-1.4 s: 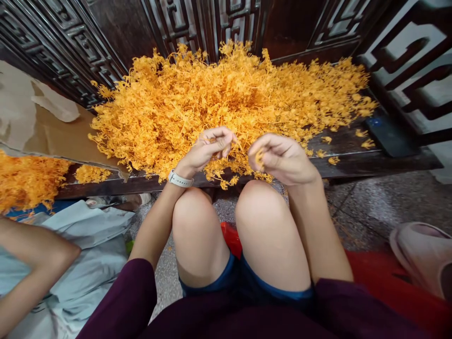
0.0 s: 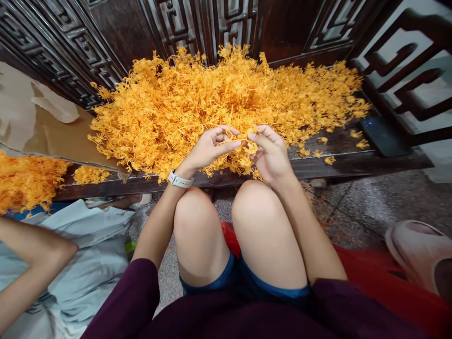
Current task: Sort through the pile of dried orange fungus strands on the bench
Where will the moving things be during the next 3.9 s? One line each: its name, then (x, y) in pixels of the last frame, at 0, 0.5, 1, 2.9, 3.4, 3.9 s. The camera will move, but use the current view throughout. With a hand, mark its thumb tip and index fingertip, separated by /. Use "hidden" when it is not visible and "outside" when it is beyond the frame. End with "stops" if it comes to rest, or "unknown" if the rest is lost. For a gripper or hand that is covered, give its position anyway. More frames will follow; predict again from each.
orange fungus strand cluster: (242, 147) (223, 135) (225, 138) (211, 137) (199, 138) (217, 144)
left hand: (243, 144)/(239, 135) (220, 113)/(220, 122) (220, 111)/(226, 122) (200, 113)/(214, 125) (186, 113)/(197, 127) (209, 104)/(218, 122)
right hand: (246, 132)/(255, 135) (232, 142)/(236, 140) (227, 146)/(235, 152) (217, 157)/(221, 157) (250, 214)/(246, 206) (226, 154)/(227, 141)

